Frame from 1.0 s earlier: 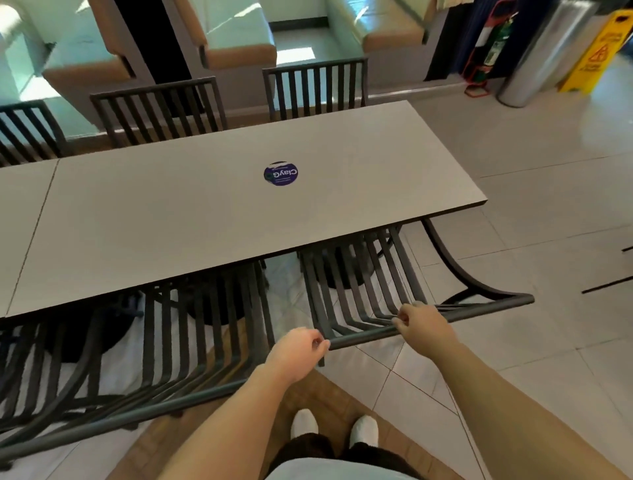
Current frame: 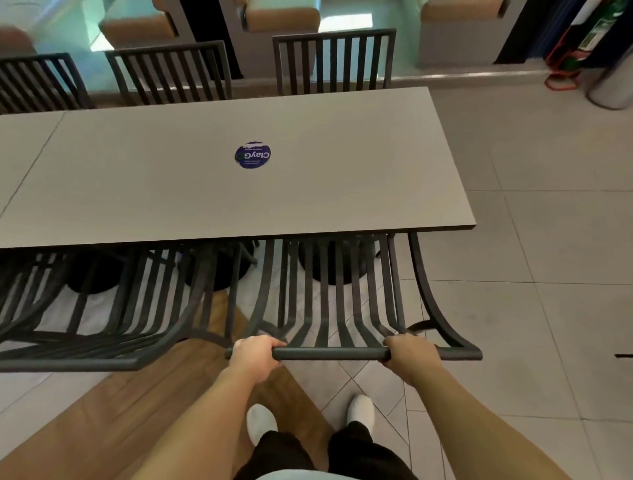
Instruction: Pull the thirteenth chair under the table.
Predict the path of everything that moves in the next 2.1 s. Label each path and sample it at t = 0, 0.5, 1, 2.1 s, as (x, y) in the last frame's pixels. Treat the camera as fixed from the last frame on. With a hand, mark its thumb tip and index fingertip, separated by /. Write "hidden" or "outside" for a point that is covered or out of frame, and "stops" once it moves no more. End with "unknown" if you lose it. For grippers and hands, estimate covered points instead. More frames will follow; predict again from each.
left hand: (282, 359)/(287, 342) (278, 352)/(285, 341) (265, 363)/(274, 344) (316, 359)/(297, 334)
right hand: (378, 355)/(385, 352) (397, 353)/(398, 350) (384, 360)/(387, 354) (377, 368)/(387, 346)

